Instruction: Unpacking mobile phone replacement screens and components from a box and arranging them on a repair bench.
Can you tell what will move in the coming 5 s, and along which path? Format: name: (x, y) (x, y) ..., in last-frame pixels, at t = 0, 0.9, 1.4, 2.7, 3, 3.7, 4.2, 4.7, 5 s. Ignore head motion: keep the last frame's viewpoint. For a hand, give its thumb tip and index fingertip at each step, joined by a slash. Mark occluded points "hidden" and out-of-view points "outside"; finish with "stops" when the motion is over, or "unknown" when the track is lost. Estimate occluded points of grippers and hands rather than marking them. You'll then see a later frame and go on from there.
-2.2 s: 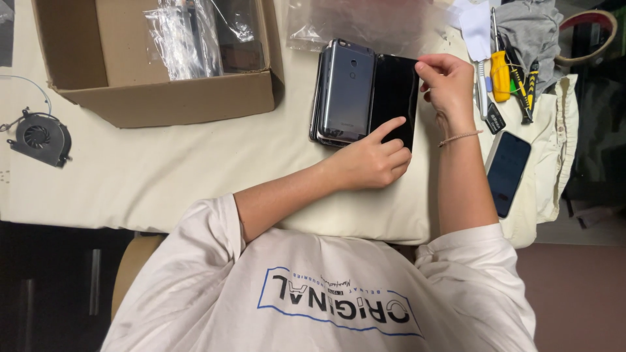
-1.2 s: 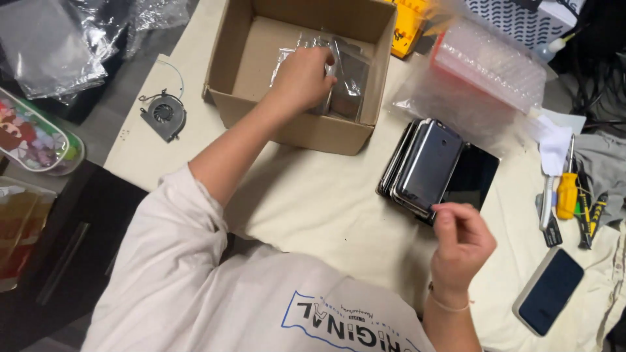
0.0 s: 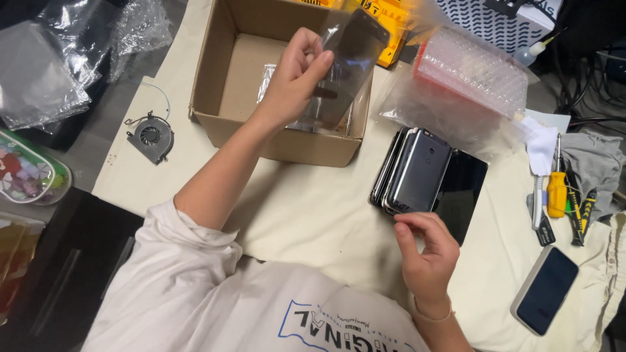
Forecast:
dark-framed front glass panel: (344, 68) (375, 203) (372, 208) (369, 218) (353, 229) (364, 242) (370, 234) (370, 236) (377, 239)
clear plastic sleeve: (342, 70) (398, 206) (400, 215) (401, 235) (380, 248) (380, 257) (383, 247) stops
left hand: (330, 53)/(319, 61) (334, 205)/(343, 190) (332, 210)/(342, 198) (326, 213)/(330, 206) (323, 225)/(320, 227) (338, 239)/(336, 239) (337, 236)/(355, 217) (343, 232)/(359, 215) (331, 220)/(344, 213)
right hand: (401, 223)/(398, 220) (498, 231)/(481, 214) (485, 238)/(507, 229) (492, 261)/(500, 261) (469, 273)/(460, 265) (435, 279)/(430, 266) (423, 251)/(428, 242) (409, 254)/(414, 250) (419, 254)/(425, 251)

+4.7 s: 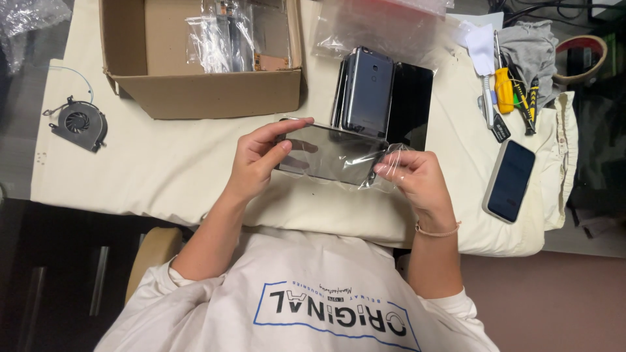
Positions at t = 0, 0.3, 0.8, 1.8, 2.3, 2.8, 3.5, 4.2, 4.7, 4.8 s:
dark-framed front glass panel: (331, 154) (339, 154) (354, 146) (383, 152) (401, 154) (415, 157) (439, 158) (427, 120) (416, 110) (416, 102)
clear plastic sleeve: (340, 154) (342, 155) (336, 141) (313, 141) (309, 144) (303, 145) (282, 170) (288, 140) stops
left hand: (296, 145)/(308, 123) (284, 140)/(295, 128) (258, 130)/(268, 117) (232, 126)/(237, 112) (225, 128)/(229, 114) (220, 130)/(226, 116) (230, 151)/(233, 134) (360, 170)/(367, 155) (401, 129)/(398, 132) (405, 125)/(400, 128)
right hand: (376, 168)/(381, 163) (385, 163)/(390, 159) (400, 157)/(403, 155) (430, 161)/(430, 160) (449, 167)/(453, 165) (463, 171)/(466, 169) (488, 158)/(487, 161) (459, 75)/(457, 85) (421, 61)/(430, 69) (416, 60)/(424, 66)

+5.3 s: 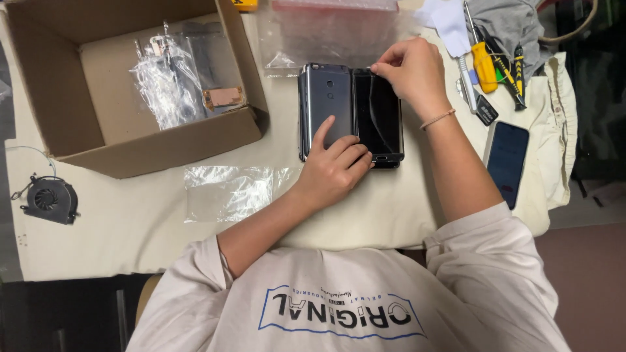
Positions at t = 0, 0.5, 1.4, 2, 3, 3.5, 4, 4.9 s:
clear plastic sleeve: (245, 194) (245, 194) (279, 220) (345, 8) (330, 35) stops
LCD panel with orange flex cable: (215, 70) (215, 70) (215, 70) (215, 70) (215, 70) (215, 70) (177, 77) (253, 168)
clear plastic sleeve: hidden hidden hidden hidden (210, 63) (210, 63) (186, 76) (302, 137)
left hand: (372, 155)/(365, 158) (235, 170)/(228, 159) (176, 214)/(179, 197) (253, 4)/(257, 3) (152, 20)/(136, 14) (192, 68)/(181, 54) (176, 70)/(157, 76) (219, 176)/(227, 168)
right hand: (372, 67)/(377, 70) (392, 160)/(396, 177) (364, 200)/(383, 180) (443, 3)/(453, 1) (435, 40)/(463, 15) (370, 133)/(385, 126) (337, 147)/(348, 130) (387, 122)/(384, 101)

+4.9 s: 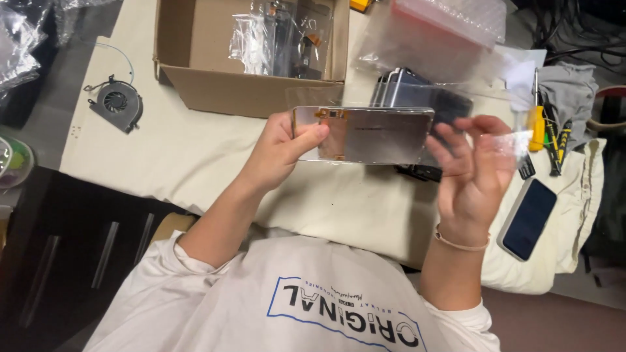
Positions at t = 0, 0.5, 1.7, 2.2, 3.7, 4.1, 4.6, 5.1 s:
LCD panel with orange flex cable: (362, 135) (357, 135) (368, 153) (362, 161) (365, 159) (369, 162) (377, 158) (373, 154)
clear plastic sleeve: (401, 127) (380, 135) (382, 153) (381, 160) (380, 159) (381, 161) (383, 160) (377, 155)
left hand: (333, 131)/(341, 128) (335, 132)/(334, 143) (351, 145)/(345, 151) (334, 146)/(330, 157) (349, 146)/(344, 147) (348, 148)/(344, 151) (335, 147)/(336, 155) (336, 142)/(341, 147)
right hand: (487, 135)/(483, 120) (474, 156)/(490, 154) (457, 189)/(449, 143) (451, 190)/(436, 170) (414, 181)/(421, 169) (411, 184)/(419, 172) (418, 181)/(427, 176) (412, 174)/(422, 170)

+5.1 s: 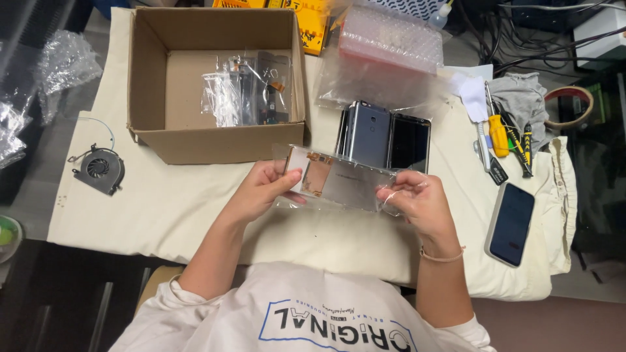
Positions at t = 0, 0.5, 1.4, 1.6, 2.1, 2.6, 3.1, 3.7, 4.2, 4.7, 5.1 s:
LCD panel with orange flex cable: (340, 180) (338, 179) (336, 174) (339, 178) (353, 183) (353, 181) (366, 173) (415, 192) (373, 227) (359, 217) (359, 217)
clear plastic sleeve: (344, 181) (340, 181) (341, 176) (343, 180) (343, 183) (339, 182) (321, 166) (265, 156) (259, 166) (306, 172) (384, 100)
left hand: (300, 175)/(307, 178) (280, 173)/(287, 172) (287, 172)/(296, 168) (284, 169)/(295, 165) (280, 169)/(297, 156) (277, 155)/(291, 154) (249, 144)/(267, 148) (176, 159)/(192, 156) (165, 180)/(185, 176) (220, 153)/(239, 151) (317, 108)/(331, 80)
right hand: (379, 195)/(388, 189) (383, 196)/(392, 189) (384, 187)/(390, 177) (392, 189)/(396, 179) (403, 189)/(407, 179) (400, 185)/(407, 176) (410, 181)/(415, 172) (457, 211)/(464, 205) (409, 242)/(411, 238) (401, 235)/(424, 207) (445, 118)/(448, 116)

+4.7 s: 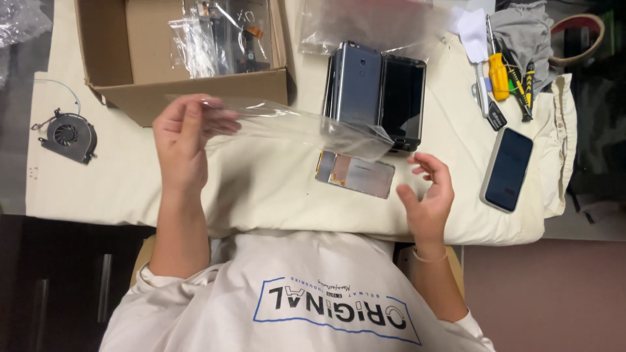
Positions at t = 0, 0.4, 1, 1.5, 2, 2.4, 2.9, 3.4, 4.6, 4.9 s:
LCD panel with orange flex cable: (354, 174) (354, 174) (354, 174) (354, 174) (355, 167) (359, 183) (389, 173) (371, 82) (331, 76) hidden
clear plastic sleeve: (293, 127) (378, 25) (378, 10) (374, 24) stops
left hand: (191, 104)/(212, 102) (296, 43)/(309, 6) (319, 4)/outside (308, 80)/(304, 65) (319, 164)/(317, 152) (320, 178)/(319, 174) (359, 218)/(354, 217) (376, 115)/(372, 123) (280, 117)/(280, 118) (249, 112)/(245, 110)
right hand: (395, 184)/(419, 154) (442, 52)/(445, 49) (439, 22)/(447, 20) (461, 106)/(467, 105) (393, 174)/(397, 169) (399, 197)/(402, 187) (440, 156)/(445, 141) (380, 48)/(377, 44) outside (249, 3)/outside

